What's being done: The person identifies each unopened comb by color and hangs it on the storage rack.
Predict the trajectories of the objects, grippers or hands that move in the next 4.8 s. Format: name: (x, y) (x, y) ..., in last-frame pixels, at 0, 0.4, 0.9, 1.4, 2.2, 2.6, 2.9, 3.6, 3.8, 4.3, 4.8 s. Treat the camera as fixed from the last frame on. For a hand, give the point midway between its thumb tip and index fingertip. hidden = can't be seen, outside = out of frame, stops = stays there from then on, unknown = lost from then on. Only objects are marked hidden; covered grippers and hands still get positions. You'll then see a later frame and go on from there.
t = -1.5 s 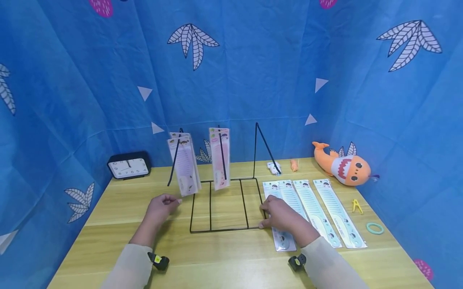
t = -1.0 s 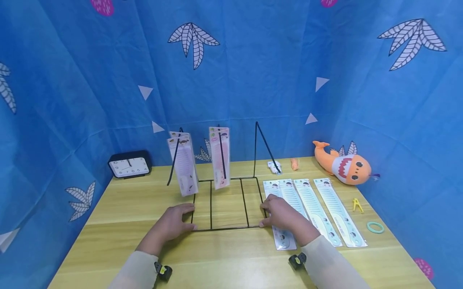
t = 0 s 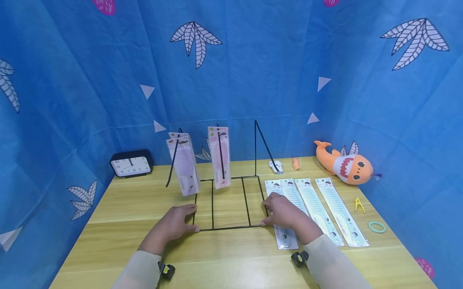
packaged light blue comb: (341, 211) (341, 211) (341, 211) (338, 209) (339, 203) (339, 191) (326, 177) (299, 189) (294, 194) (283, 200) (280, 201)
right hand: (263, 212) (286, 198) (334, 197) (336, 200) (345, 193) (346, 175) (334, 165) (310, 184) (305, 188) (295, 193) (291, 193)

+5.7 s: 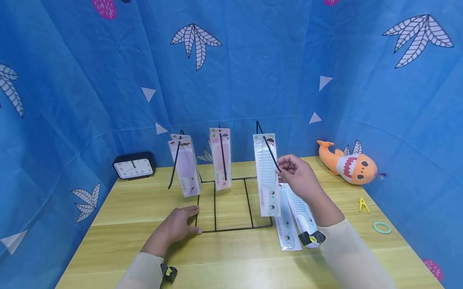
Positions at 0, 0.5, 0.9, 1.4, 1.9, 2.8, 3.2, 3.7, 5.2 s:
packaged light blue comb: (267, 175) (263, 161) (261, 157) (258, 152) stops
packaged light blue comb: (322, 214) (322, 214) (322, 214) (322, 214) (322, 214) (322, 214) (321, 212) (324, 211) (319, 186)
right hand: (278, 166) (273, 153) (270, 151) (268, 148) (270, 148) (324, 201) (324, 208) (327, 210) (329, 185)

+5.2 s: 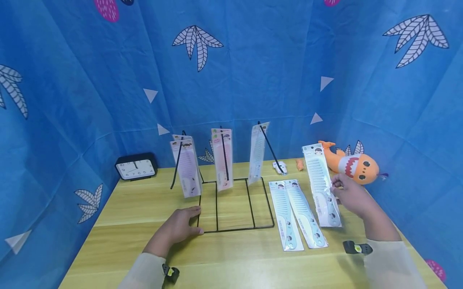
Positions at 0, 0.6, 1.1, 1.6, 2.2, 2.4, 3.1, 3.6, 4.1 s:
packaged light blue comb: (321, 185) (308, 179) (296, 192) (292, 192) (286, 187) (281, 183) (267, 170) (262, 161) (261, 157)
right hand: (330, 185) (318, 184) (309, 192) (305, 192) (299, 190) (294, 186) (278, 171) (272, 166) (271, 163)

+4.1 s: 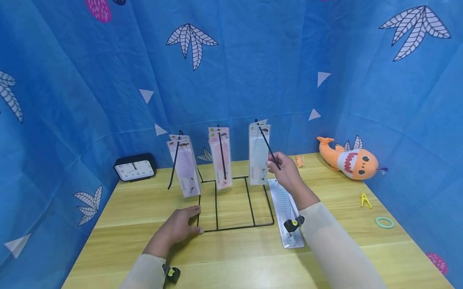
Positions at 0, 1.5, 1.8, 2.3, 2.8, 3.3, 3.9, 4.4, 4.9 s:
packaged light blue comb: (294, 205) (294, 205) (305, 209) (313, 207) (318, 199) (312, 181) (304, 179) (295, 189) (288, 191)
right hand: (269, 161) (303, 194) (305, 200) (317, 202) (319, 189) (318, 179) (310, 179) (302, 187) (298, 190)

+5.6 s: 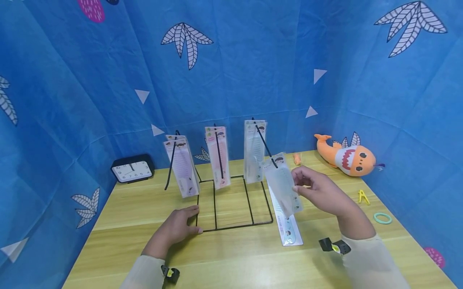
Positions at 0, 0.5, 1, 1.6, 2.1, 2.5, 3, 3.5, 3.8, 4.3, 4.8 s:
packaged light blue comb: (282, 185) (274, 172) (264, 164) (258, 160) (257, 158) stops
packaged light blue comb: (285, 218) (285, 218) (285, 218) (285, 218) (285, 218) (285, 218) (285, 218) (284, 211) (286, 210) (291, 210) (294, 209)
right hand: (293, 184) (285, 170) (276, 161) (268, 161) (267, 161) (269, 160) (282, 184) (285, 205) (288, 204) (294, 204) (298, 202)

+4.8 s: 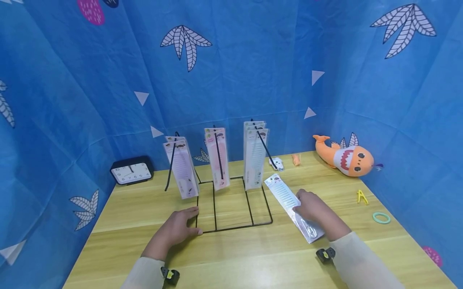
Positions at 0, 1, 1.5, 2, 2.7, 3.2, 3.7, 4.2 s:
packaged light blue comb: (294, 208) (302, 172) (298, 168) (293, 184) (276, 196) (270, 187) (262, 172) (261, 168)
right hand: (297, 202) (308, 176) (305, 174) (296, 186) (283, 199) (280, 192) (272, 178) (270, 173)

